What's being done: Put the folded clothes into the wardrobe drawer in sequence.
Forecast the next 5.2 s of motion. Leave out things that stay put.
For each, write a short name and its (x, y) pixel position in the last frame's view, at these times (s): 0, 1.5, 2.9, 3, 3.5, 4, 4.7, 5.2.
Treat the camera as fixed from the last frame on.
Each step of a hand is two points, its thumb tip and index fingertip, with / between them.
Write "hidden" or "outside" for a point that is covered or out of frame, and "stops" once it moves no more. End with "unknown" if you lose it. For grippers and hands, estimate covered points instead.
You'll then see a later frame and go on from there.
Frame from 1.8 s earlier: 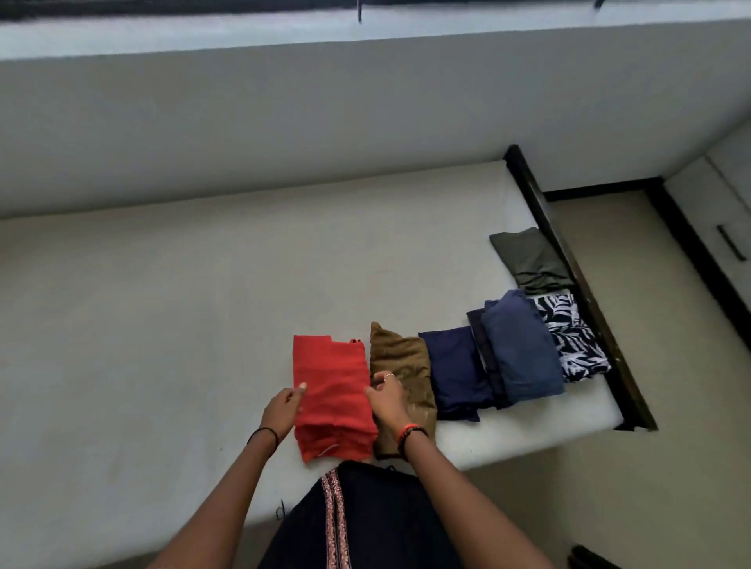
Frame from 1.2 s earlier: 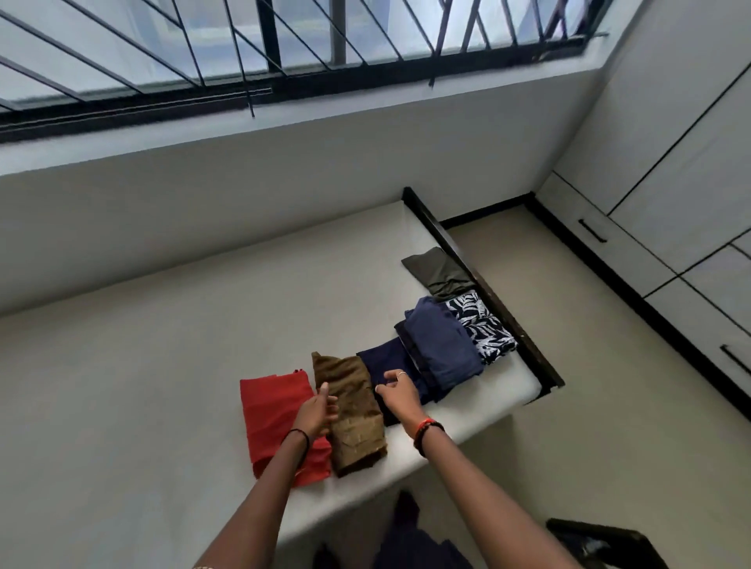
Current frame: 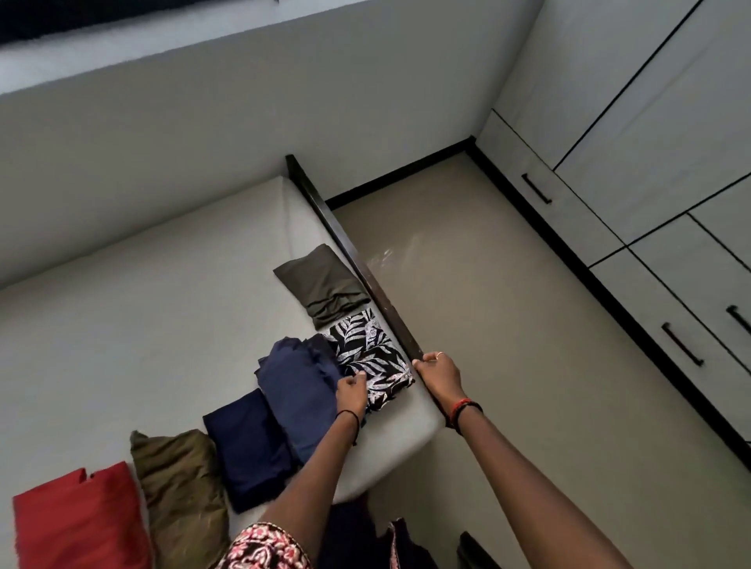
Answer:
black and white leaf-print garment: (372, 357) (374, 355) (618, 343) (650, 347) outside outside outside (749, 326)
white wardrobe drawer with black handle: (710, 287) (710, 287) (710, 287) (710, 287) (710, 287) (710, 287) (710, 287) (745, 328)
left hand: (363, 376)/(368, 395) (349, 339)/(337, 361) (639, 337)/(607, 346) (682, 341)/(642, 349) outside outside outside outside/(733, 324)
right hand: (413, 363)/(422, 363) (377, 352)/(377, 347) (671, 344)/(630, 339) (711, 356)/(662, 350) outside outside outside outside

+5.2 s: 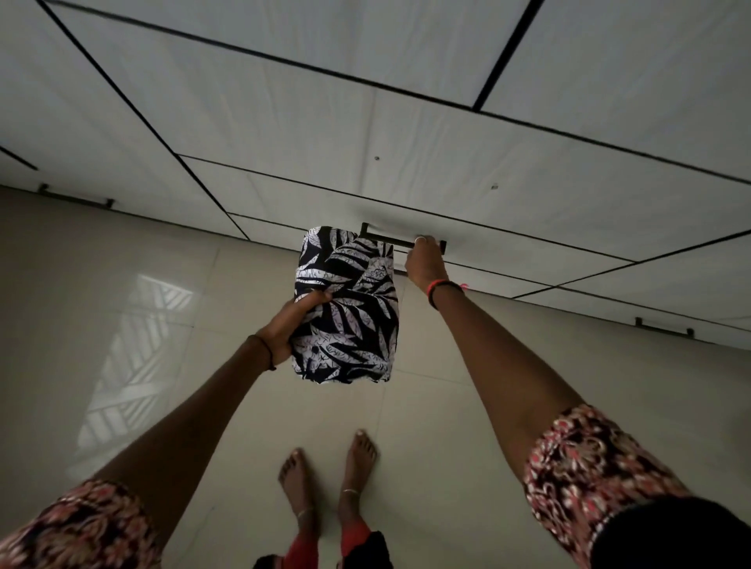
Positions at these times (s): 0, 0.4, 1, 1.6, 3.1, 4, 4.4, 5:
black and white leaf-print garment: (345, 305) (342, 289) (330, 253) (313, 276) (301, 426) (293, 510) (298, 486) (302, 340)
white wardrobe drawer with black handle: (402, 229) (404, 234) (410, 264) (398, 299) (379, 339) (381, 346) (357, 342) (357, 342)
left hand: (335, 300)/(341, 298) (328, 282)/(335, 284) (300, 246)/(319, 253) (281, 282)/(306, 285) (257, 472)/(291, 447) outside/(276, 548) (237, 532)/(274, 511) (277, 333)/(270, 337)
right hand: (417, 253)/(417, 244) (408, 261)/(413, 241) (400, 335)/(397, 314) (380, 426)/(383, 389) outside/(361, 520) outside/(336, 565) (384, 498)/(314, 470) (299, 348)/(293, 335)

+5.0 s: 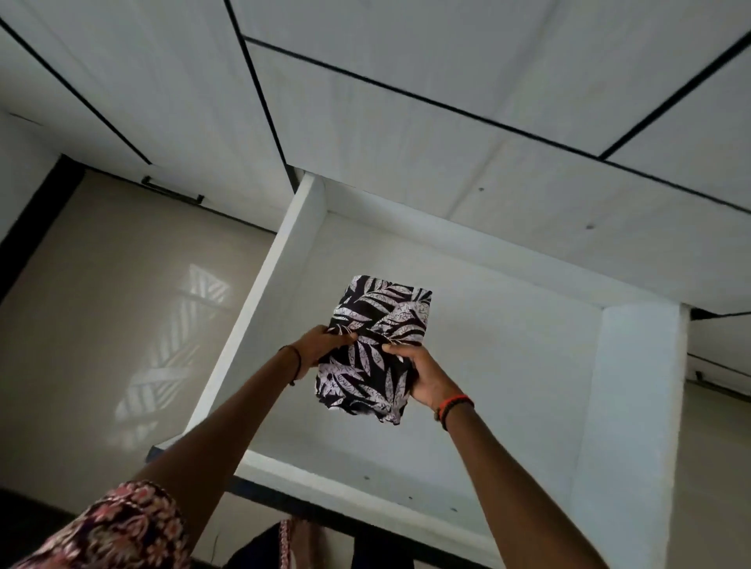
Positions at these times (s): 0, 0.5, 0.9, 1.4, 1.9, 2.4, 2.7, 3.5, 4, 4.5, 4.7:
black and white leaf-print garment: (373, 347) (358, 263) (352, 259) stops
left hand: (359, 337)/(346, 340) (342, 254)/(325, 251) (324, 260)/(317, 246) (330, 295)/(328, 264) (294, 319)/(295, 310) outside outside outside outside outside outside
right hand: (380, 354)/(371, 341) (363, 270)/(353, 262) (348, 273)/(348, 262) (364, 265)/(387, 267) (324, 316)/(329, 314) (103, 527)/(105, 523) outside outside outside outside outside

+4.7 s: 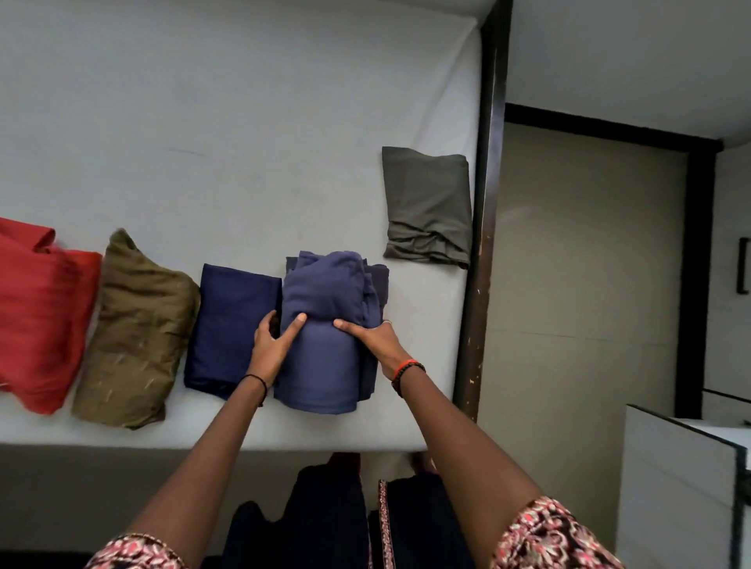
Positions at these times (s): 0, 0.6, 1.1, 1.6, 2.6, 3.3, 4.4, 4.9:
slate blue folded clothes bundle: (332, 331) (334, 326) (400, 353) (588, 411) outside outside outside outside
left hand: (308, 312)/(282, 310) (319, 310)/(311, 309) (398, 342)/(376, 338) (645, 408)/(555, 349) outside outside outside outside
right hand: (329, 321)/(355, 320) (343, 321)/(347, 319) (427, 347)/(423, 343) (685, 428)/(640, 410) outside outside outside outside

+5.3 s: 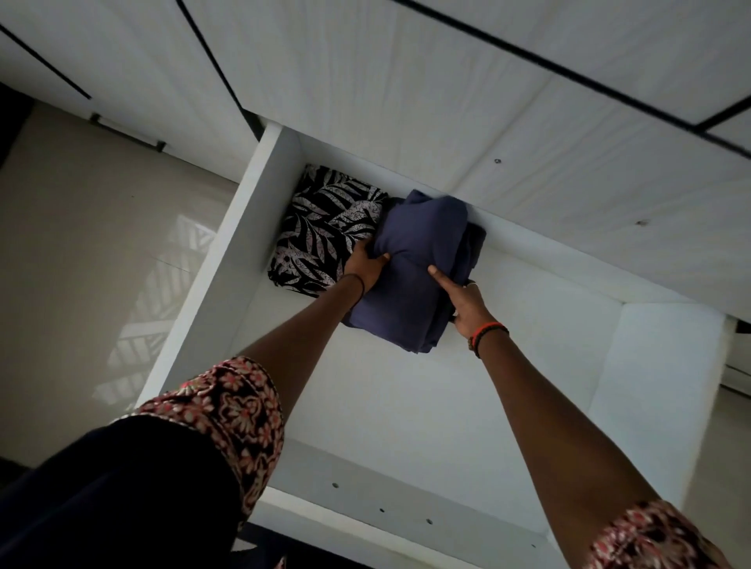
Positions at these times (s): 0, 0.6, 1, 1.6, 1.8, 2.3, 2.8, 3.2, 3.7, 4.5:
left hand: (389, 255)/(368, 240) (238, 328)/(246, 324) outside outside outside outside outside outside outside outside
right hand: (428, 265)/(438, 274) (325, 350)/(357, 335) outside/(59, 508) outside outside outside outside outside outside outside

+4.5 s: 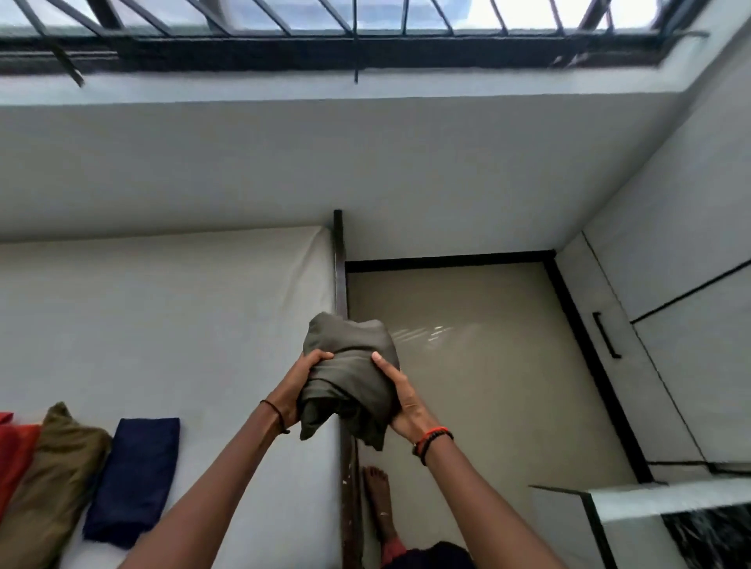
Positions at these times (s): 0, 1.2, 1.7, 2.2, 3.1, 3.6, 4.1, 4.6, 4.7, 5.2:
grey-green folded garment: (349, 378) outside outside outside outside outside outside hidden hidden hidden
left hand: (333, 354)/(339, 357) outside outside outside outside outside outside outside outside (220, 568)/(228, 566)
right hand: (365, 358)/(360, 360) outside outside outside outside outside outside outside outside/(476, 568) (336, 554)/(345, 523)

